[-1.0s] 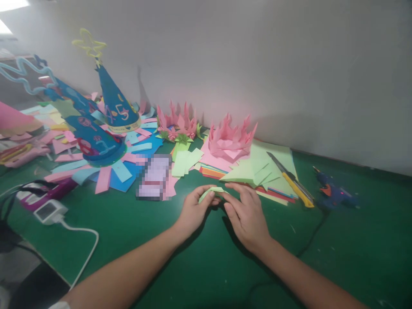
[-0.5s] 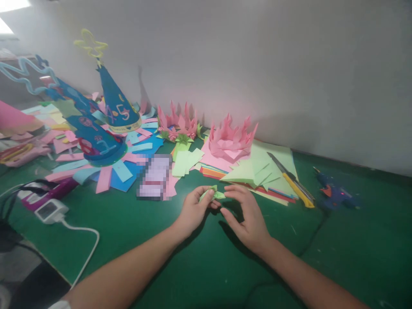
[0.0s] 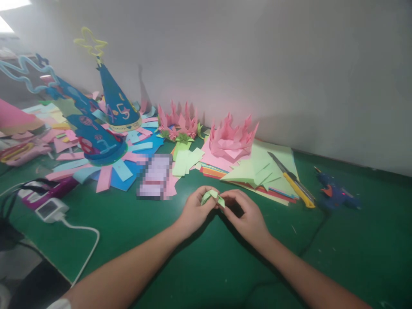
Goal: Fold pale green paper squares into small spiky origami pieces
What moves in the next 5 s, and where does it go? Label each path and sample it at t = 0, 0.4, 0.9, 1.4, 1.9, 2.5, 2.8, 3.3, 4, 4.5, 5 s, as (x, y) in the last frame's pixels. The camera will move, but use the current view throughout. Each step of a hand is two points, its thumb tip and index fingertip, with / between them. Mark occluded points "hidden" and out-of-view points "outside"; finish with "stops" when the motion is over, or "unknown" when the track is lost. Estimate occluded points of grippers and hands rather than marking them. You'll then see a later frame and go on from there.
small spiky pale green origami piece: (213, 197) (212, 201) (213, 199) (214, 201) (217, 200) (220, 203) stops
left hand: (219, 196)/(219, 195) (219, 201)/(219, 200) (223, 197)/(219, 194) (223, 201)/(220, 200) (224, 200)/(224, 200) (229, 203)/(228, 201) (228, 204)/(227, 202) (224, 204)/(226, 205) (227, 205)/(224, 208) (222, 205)/(221, 209) (226, 205)/(220, 207)
right hand: (223, 204)/(220, 199) (220, 206)/(219, 205) (225, 202)/(221, 199) (224, 204)/(221, 202) (226, 202)/(224, 202) (228, 203)/(232, 207) (229, 202)/(235, 209) (229, 200)/(232, 208) (231, 197)/(233, 209) (232, 197)/(237, 214) (225, 201)/(227, 209)

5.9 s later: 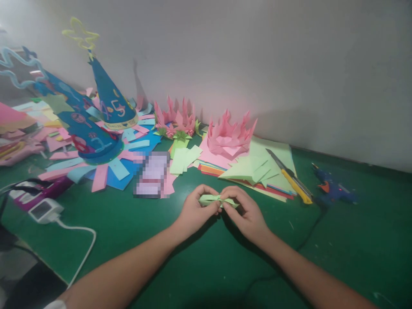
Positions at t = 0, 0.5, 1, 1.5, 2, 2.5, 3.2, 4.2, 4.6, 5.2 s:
left hand: (223, 202)/(216, 196) (221, 203)/(219, 196) (220, 204)/(211, 186) (223, 200)/(208, 185) (221, 197)/(206, 186) (222, 196)/(217, 197) (223, 200)/(220, 189) (222, 205)/(221, 196) (222, 203)/(222, 194) (218, 202)/(221, 187)
right hand: (226, 201)/(222, 202) (228, 201)/(228, 207) (223, 199)/(227, 199) (225, 197)/(233, 197) (221, 202)/(227, 204) (219, 206)/(224, 204) (223, 199)/(225, 195) (224, 200)/(231, 182) (228, 197)/(228, 186) (226, 196)/(225, 197)

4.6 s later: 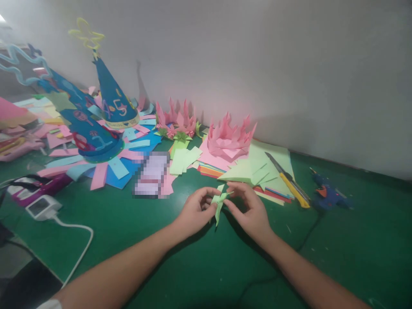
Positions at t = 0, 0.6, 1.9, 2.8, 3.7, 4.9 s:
left hand: (220, 204)/(220, 195) (216, 203)/(220, 189) (218, 198)/(211, 186) (225, 203)/(219, 197) (218, 196)/(216, 191) (218, 196)/(215, 192)
right hand: (227, 199)/(227, 188) (225, 197)/(224, 199) (224, 199)/(222, 201) (224, 201)/(229, 205) (223, 200)/(223, 203) (223, 202)/(223, 203)

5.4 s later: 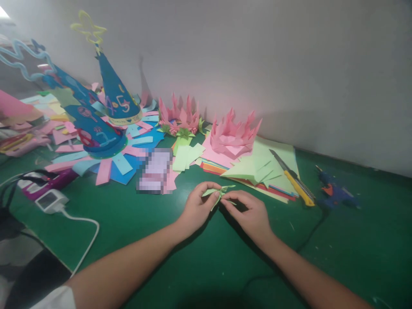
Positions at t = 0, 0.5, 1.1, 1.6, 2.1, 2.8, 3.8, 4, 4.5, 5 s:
small spiky pale green origami piece: (219, 193) (218, 194) (220, 194) (221, 196) (223, 196) (223, 199) (219, 203) (220, 205) stops
left hand: (220, 193)/(220, 189) (217, 193)/(218, 192) (220, 193)/(223, 195) (222, 199)/(225, 191) (224, 203)/(226, 193) (225, 197)/(223, 194) (215, 202)/(216, 204) (217, 204)/(218, 206) (215, 200)/(217, 201) (214, 202)/(217, 206)

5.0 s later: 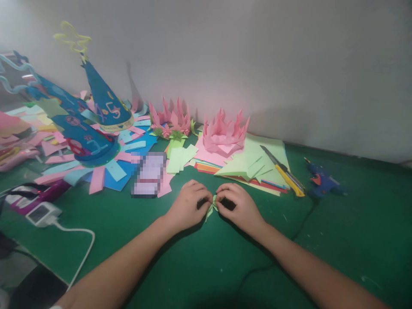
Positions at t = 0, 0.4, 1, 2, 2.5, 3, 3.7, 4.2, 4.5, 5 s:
small spiky pale green origami piece: (213, 205) (215, 203) (213, 208) (215, 208) (201, 177) (203, 159) stops
pale green paper square: (234, 167) (234, 167) (234, 167) (234, 167) (234, 167) (234, 166) (215, 197) (212, 198) (213, 197) (211, 191)
left hand: (209, 201)/(212, 205) (211, 203)/(212, 204) (212, 203)/(210, 207) (211, 203)/(211, 208) (196, 177)/(198, 177) (197, 158)/(198, 158) (213, 196)/(211, 175) (209, 186)/(200, 169) (209, 187)/(198, 175) (204, 180)/(194, 170)
right hand: (219, 201)/(217, 203) (219, 201)/(216, 203) (216, 201)/(214, 204) (216, 200)/(213, 203) (253, 181)/(242, 180) (253, 179)/(240, 168) (224, 200)/(216, 191) (225, 194)/(217, 194) (227, 191)/(218, 192) (231, 197)/(213, 190)

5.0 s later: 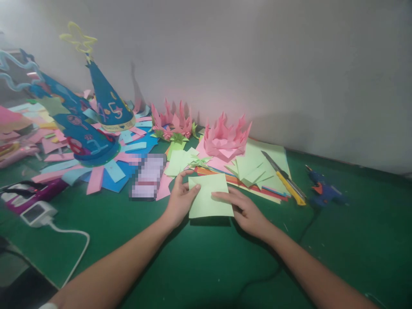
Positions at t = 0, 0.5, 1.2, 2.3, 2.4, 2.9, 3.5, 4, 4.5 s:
pale green paper square: (210, 196) (217, 195) (219, 201) (221, 198) (221, 198) (222, 198) (220, 200) (218, 202) (211, 201)
left hand: (203, 184)/(194, 174) (211, 196)/(213, 192) (216, 203)/(212, 196) (216, 201)/(212, 201) (216, 202)/(212, 201) (215, 201)/(212, 201) (214, 202)/(216, 200) (212, 203)/(218, 195) (203, 202)/(211, 196)
right hand: (231, 203)/(212, 195) (224, 199)/(221, 200) (227, 198)/(232, 185) (219, 202)/(214, 197) (220, 202)/(214, 197) (220, 202)/(215, 198) (222, 196)/(224, 203) (227, 191)/(230, 199) (221, 198)/(217, 201)

